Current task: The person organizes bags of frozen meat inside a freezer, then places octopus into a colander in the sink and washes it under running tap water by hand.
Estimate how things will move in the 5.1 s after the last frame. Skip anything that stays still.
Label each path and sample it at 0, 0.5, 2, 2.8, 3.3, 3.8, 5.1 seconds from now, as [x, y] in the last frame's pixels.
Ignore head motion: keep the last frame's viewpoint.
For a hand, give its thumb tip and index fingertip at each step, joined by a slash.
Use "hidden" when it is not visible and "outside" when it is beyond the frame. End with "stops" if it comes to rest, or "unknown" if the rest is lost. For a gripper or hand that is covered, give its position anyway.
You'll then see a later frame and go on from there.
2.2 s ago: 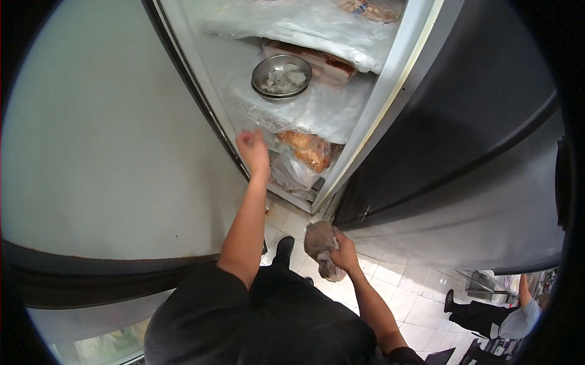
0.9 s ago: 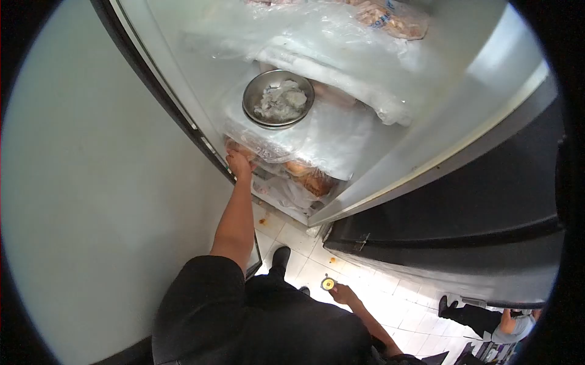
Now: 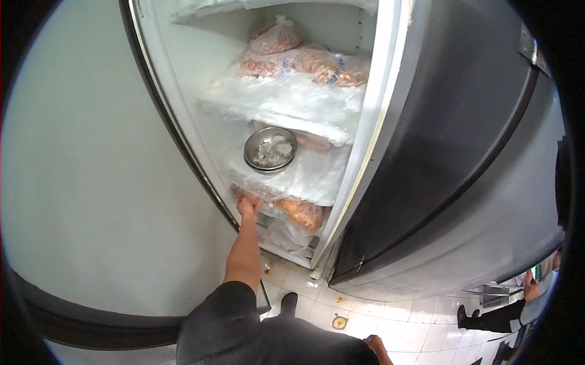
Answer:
stacked steel bowls with white food: [271, 150] [271, 150] [264, 154] [200, 119] [225, 67] [229, 79] hidden
left hand: [244, 192]/[246, 191] [242, 201]/[245, 204] [251, 166]/[250, 165] [194, 139]/[193, 132] [220, 77]/[213, 74] [304, 276]/[307, 277] [545, 212]/[544, 212]
right hand: [362, 336]/[365, 339] [362, 323]/[363, 324] [363, 334]/[363, 338] [362, 333]/[359, 339] [366, 345]/[362, 351] outside unknown

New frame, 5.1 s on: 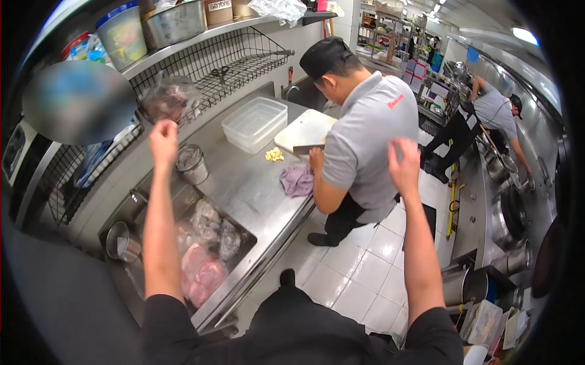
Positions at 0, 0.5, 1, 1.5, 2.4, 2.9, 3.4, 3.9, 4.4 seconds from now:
large knotted clear bag of meat: [170, 100] [175, 101] [176, 102] [177, 95] [176, 88] [174, 86] [187, 80] [244, 155] [248, 348]
left hand: [174, 122]/[174, 124] [163, 80]/[155, 86] [167, 79]/[158, 87] [134, 69]/[137, 62] [137, 77]/[140, 75] [135, 77]/[139, 72] [145, 82]/[147, 77] [243, 131]/[244, 124] [223, 350]/[224, 347]
right hand: [392, 149]/[393, 142] [381, 79]/[380, 71] [380, 82]/[380, 79] [383, 81]/[380, 73] [359, 88]/[358, 77] [193, 67]/[187, 81] [212, 56]/[206, 65] [274, 143]/[253, 149] [248, 329]/[243, 331]

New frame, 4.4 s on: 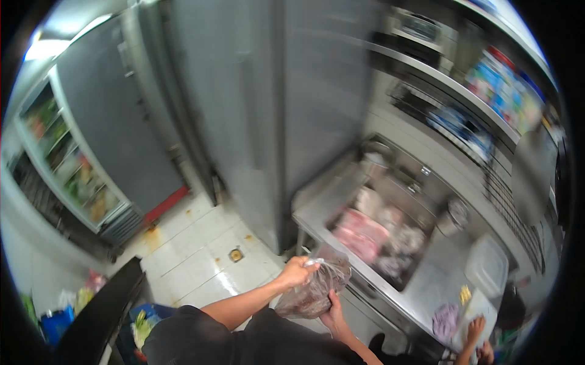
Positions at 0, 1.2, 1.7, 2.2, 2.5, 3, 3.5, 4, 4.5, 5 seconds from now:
large knotted clear bag of meat: [314, 287] [189, 152] [173, 123] [171, 81] [189, 53] [228, 44] hidden hidden hidden hidden
freezer door: [178, 100] [157, 93] [139, 83] [139, 83] [139, 83] [139, 83] [139, 83] [139, 83] [139, 83] hidden
left hand: [318, 264]/[318, 266] [168, 89]/[158, 85] [149, 120]/[153, 116] [146, 91]/[157, 80] [176, 53]/[183, 48] [221, 32]/[228, 33] [223, 35]/[229, 37] [201, 157]/[202, 160] [205, 174]/[204, 176] [215, 155]/[215, 158]
right hand: [331, 288]/[322, 281] [203, 148]/[194, 152] [192, 133]/[187, 134] [192, 85]/[188, 82] [200, 48]/[204, 46] [200, 48]/[208, 42] [206, 155]/[211, 156] [215, 270]/[218, 274] [241, 287]/[243, 293] [294, 318]/[294, 322]

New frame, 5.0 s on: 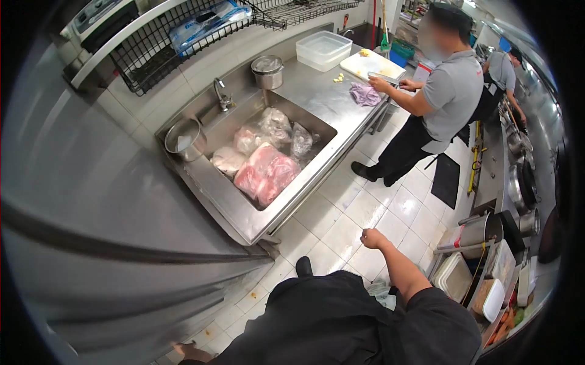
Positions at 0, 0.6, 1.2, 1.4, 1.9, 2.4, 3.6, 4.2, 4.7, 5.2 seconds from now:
small steel bowl of octopus: [267, 65] [267, 65] [267, 65] [267, 65] [267, 65] [276, 64] [318, 103] [317, 102] [317, 105] [296, 68]
left hand: [173, 338]/[175, 337] [293, 249]/[291, 256] [254, 133]/[255, 133] [257, 86]/[257, 89] [259, 69]/[254, 72] [268, 69]/[266, 70] [312, 143]/[311, 147] [369, 236]/[369, 240] [352, 215]/[355, 220] [358, 227]/[362, 231]
right hand: [360, 236]/[362, 236] [346, 124]/[344, 123] [333, 122]/[332, 122] [345, 124]/[345, 124] [349, 122]/[349, 121] [344, 111]/[344, 111] [315, 95]/[306, 95] [325, 100]/[308, 98] [318, 98]/[308, 99] [286, 73]/[279, 70]

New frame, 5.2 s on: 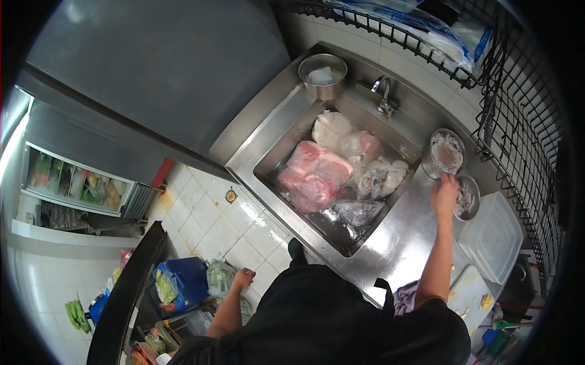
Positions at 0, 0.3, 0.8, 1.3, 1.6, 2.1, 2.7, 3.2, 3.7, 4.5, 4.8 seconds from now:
small steel bowl of octopus: [463, 198] [471, 187] stops
left hand: [254, 270]/[251, 273] [256, 275]/[253, 277] [249, 275]/[248, 278] [253, 217]/[255, 219] [331, 145]/[336, 148] [393, 127]/[391, 130] [332, 186]/[336, 177] [310, 212]/[310, 207] [308, 301]/[309, 293] [394, 233]/[397, 224] [400, 232]/[405, 224]
right hand: [436, 183]/[439, 172] [407, 108]/[405, 104] [357, 145]/[356, 152] [353, 106]/[351, 110] [367, 122]/[361, 123] [368, 229]/[362, 231] [338, 250]/[340, 248] [289, 311]/[293, 311] [255, 329]/[254, 328] [254, 298]/[252, 296] [237, 274]/[235, 272]

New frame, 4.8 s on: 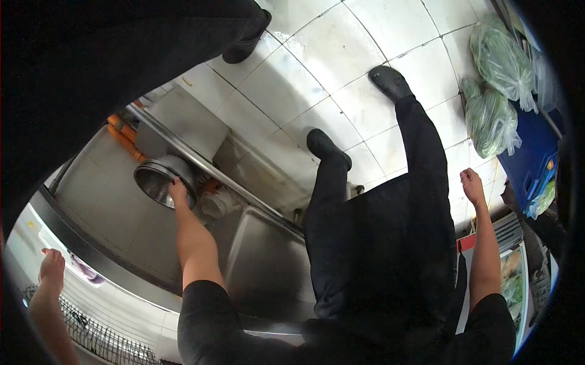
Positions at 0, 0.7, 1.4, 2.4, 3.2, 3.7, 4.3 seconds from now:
deep steel pot of octopus: [155, 290] [155, 290] [155, 290] [155, 290] [155, 290] [154, 293] [150, 314]
steel colander: [165, 181] [162, 185] [167, 193] outside [229, 323] [229, 330] [212, 331]
left hand: [176, 173]/[174, 176] [159, 189]/[160, 191] [171, 219]/[170, 219] outside [266, 339]/[263, 327] [257, 344]/[255, 336] [241, 345]/[238, 332]
right hand: [462, 170]/[462, 173] [450, 167]/[448, 172] [482, 158]/[481, 157] outside [153, 311]/[156, 300] [160, 296]/[166, 296] [151, 316]/[157, 316]

